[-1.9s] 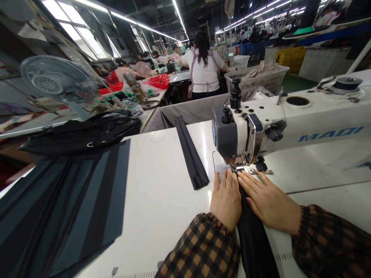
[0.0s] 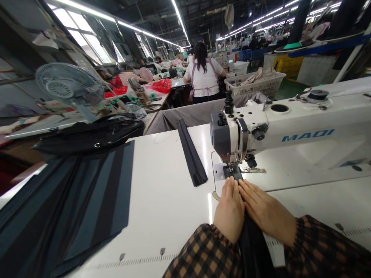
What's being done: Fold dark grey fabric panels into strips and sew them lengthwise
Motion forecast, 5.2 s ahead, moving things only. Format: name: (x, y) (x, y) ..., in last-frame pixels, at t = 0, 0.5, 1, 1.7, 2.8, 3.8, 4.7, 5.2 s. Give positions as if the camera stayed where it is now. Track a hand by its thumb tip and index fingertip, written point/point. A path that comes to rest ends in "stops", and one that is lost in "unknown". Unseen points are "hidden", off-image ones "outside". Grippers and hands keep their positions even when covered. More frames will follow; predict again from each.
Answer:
dark grey folded fabric strip: (253, 246) (256, 255) (263, 269) outside (261, 248) (250, 237) (247, 228) (246, 221)
left hand: (239, 200)/(241, 183) (245, 212)/(242, 195) outside/(247, 276) outside (244, 206)/(238, 193) (241, 201)/(242, 191) (234, 195)/(239, 180) (245, 216)/(242, 195)
right hand: (247, 203)/(236, 187) (253, 213)/(240, 196) outside outside unknown

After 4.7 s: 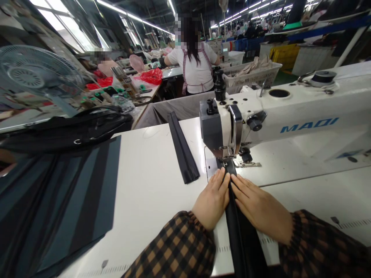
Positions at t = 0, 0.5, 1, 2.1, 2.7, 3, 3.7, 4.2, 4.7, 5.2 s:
dark grey folded fabric strip: (241, 228) (239, 221) (240, 228) (236, 210) (231, 198) (230, 191) (235, 188) (233, 186) (230, 176) (228, 171)
left hand: (227, 193)/(233, 177) (239, 216)/(236, 193) (231, 202)/(235, 202) (231, 207)/(234, 186) (228, 198)/(232, 180) (224, 197)/(231, 178) (235, 218)/(243, 198) (241, 232)/(234, 186) (243, 236)/(236, 187) (244, 228)/(238, 189)
right hand: (237, 201)/(229, 186) (242, 205)/(231, 189) (242, 215)/(234, 196) (244, 208)/(231, 187) (241, 201)/(229, 182) (240, 199)/(227, 180) (256, 260)/(245, 228) (254, 204)/(242, 185) (248, 215)/(234, 199) (250, 218)/(235, 202)

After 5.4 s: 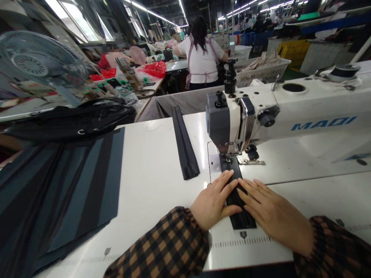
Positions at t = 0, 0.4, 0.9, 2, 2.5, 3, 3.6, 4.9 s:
dark grey folded fabric strip: (231, 165) (231, 169) (235, 177) (234, 175) (234, 176) (235, 178) (234, 172) (231, 167)
left hand: (242, 214)/(239, 183) (245, 232)/(241, 189) (235, 218)/(243, 211) (232, 215)/(236, 207) (238, 216)/(244, 199) (239, 220)/(245, 211) (240, 201)/(243, 194) (230, 186)/(236, 180)
right hand: (249, 209)/(237, 194) (243, 209)/(237, 189) (256, 223)/(244, 213) (251, 218)/(237, 202) (255, 219)/(240, 207) (257, 219)/(246, 212) (257, 222)/(240, 216) (243, 187)/(236, 188)

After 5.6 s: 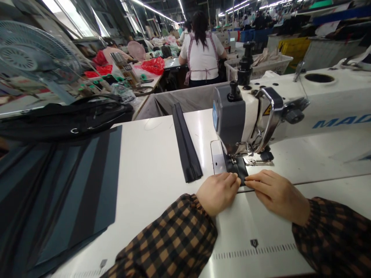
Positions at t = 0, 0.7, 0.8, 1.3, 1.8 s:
dark grey folded fabric strip: (237, 166) (236, 164) (233, 160) (223, 158) (206, 128)
left hand: (239, 188)/(241, 183) (233, 185)/(239, 176) (230, 182)/(238, 172) (219, 164)/(227, 160) (210, 136)/(210, 134)
right hand: (256, 189)/(245, 185) (248, 180)/(241, 177) (248, 176)/(240, 173) (251, 174)/(240, 170) (250, 178)/(240, 173)

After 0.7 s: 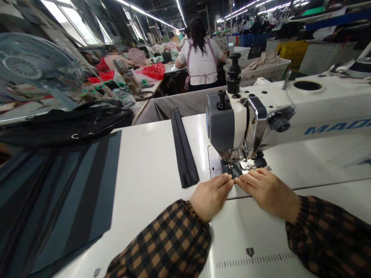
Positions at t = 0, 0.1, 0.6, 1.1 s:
dark grey folded fabric strip: (233, 169) (230, 166) (220, 163) (203, 133)
left hand: (230, 191)/(236, 182) (227, 187)/(235, 178) (216, 170)/(224, 165) (206, 141)/(206, 139)
right hand: (245, 186)/(239, 183) (245, 181)/(237, 178) (248, 180)/(237, 175) (247, 184)/(237, 179)

